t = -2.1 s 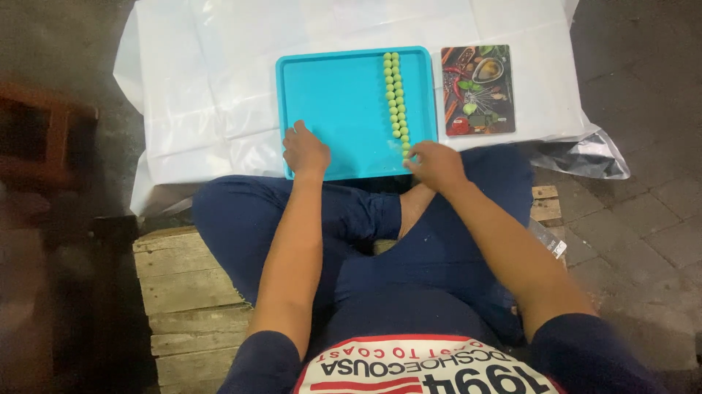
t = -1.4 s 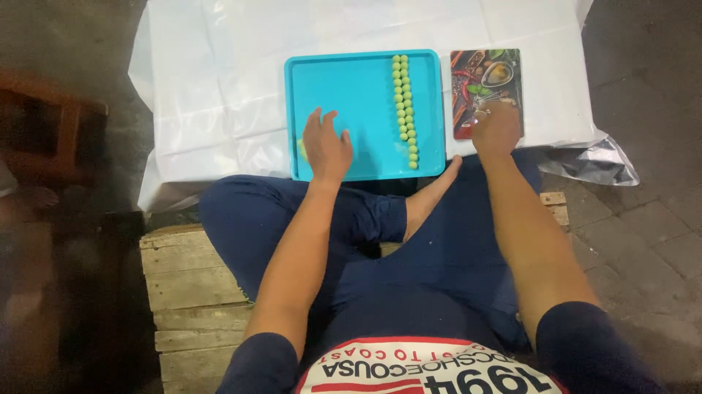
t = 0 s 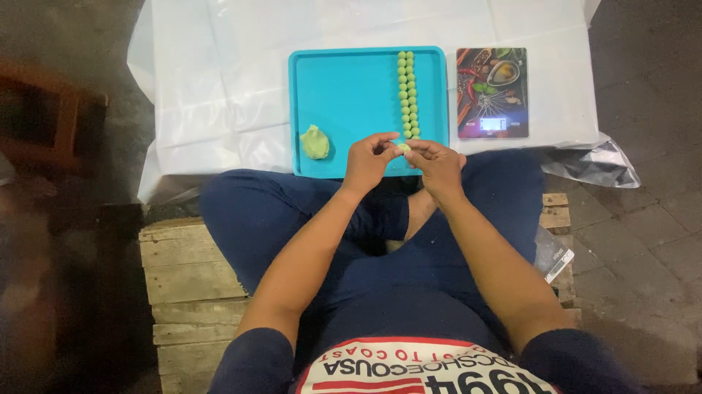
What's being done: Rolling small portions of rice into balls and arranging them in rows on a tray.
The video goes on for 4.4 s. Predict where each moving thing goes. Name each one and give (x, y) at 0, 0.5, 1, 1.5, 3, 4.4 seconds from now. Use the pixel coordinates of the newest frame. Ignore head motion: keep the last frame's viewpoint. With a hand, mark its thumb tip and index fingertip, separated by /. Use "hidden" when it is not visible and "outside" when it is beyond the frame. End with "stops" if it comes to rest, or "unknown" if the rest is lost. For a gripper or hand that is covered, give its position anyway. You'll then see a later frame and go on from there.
left hand: (402, 147)/(399, 139) (397, 153)/(394, 148) (396, 156)/(396, 157) (395, 158)/(395, 159) (317, 139)/(313, 130) (373, 130)/(402, 134)
right hand: (405, 153)/(409, 139) (407, 158)/(404, 146) (403, 158)/(403, 150) (406, 156)/(402, 154) (406, 156)/(407, 151) (378, 170)/(378, 163)

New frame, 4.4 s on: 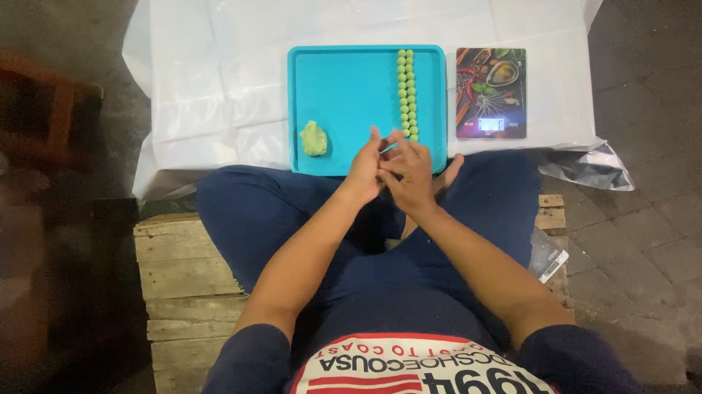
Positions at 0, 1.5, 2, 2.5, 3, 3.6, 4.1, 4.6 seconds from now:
left hand: (372, 128)/(401, 133) (393, 172)/(393, 130) (351, 174)/(386, 134) (375, 172)/(405, 163) (376, 140)/(427, 159) (376, 170)/(405, 166) (384, 148)/(417, 157) (340, 135)/(401, 122)
right hand: (377, 168)/(376, 162) (341, 215)/(343, 148) (355, 174)/(371, 126) (360, 187)/(377, 126) (376, 167)/(388, 121) (352, 215)/(363, 169) (349, 212)/(365, 157) (331, 229)/(338, 163)

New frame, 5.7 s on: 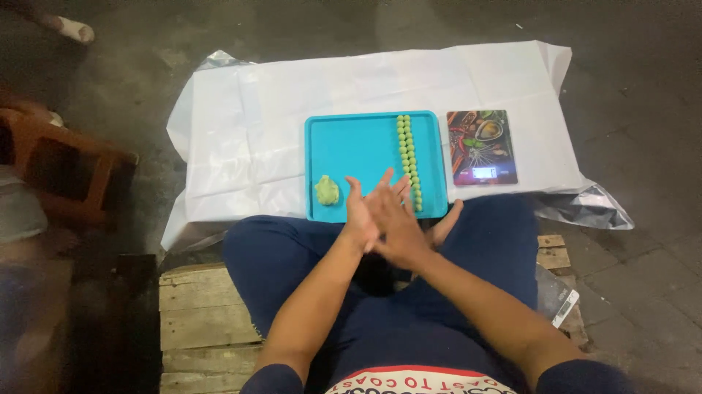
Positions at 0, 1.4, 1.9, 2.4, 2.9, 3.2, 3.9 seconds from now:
left hand: (346, 178)/(397, 172) (382, 212)/(385, 176) (354, 181)/(405, 178) (355, 214)/(393, 183) (361, 202)/(401, 171) (343, 202)/(382, 173) (361, 182)/(413, 186)
right hand: (364, 249)/(367, 198) (358, 233)/(368, 186) (406, 230)/(399, 187) (419, 219)/(403, 183) (374, 223)/(387, 170) (359, 252)/(365, 199) (369, 218)/(383, 174)

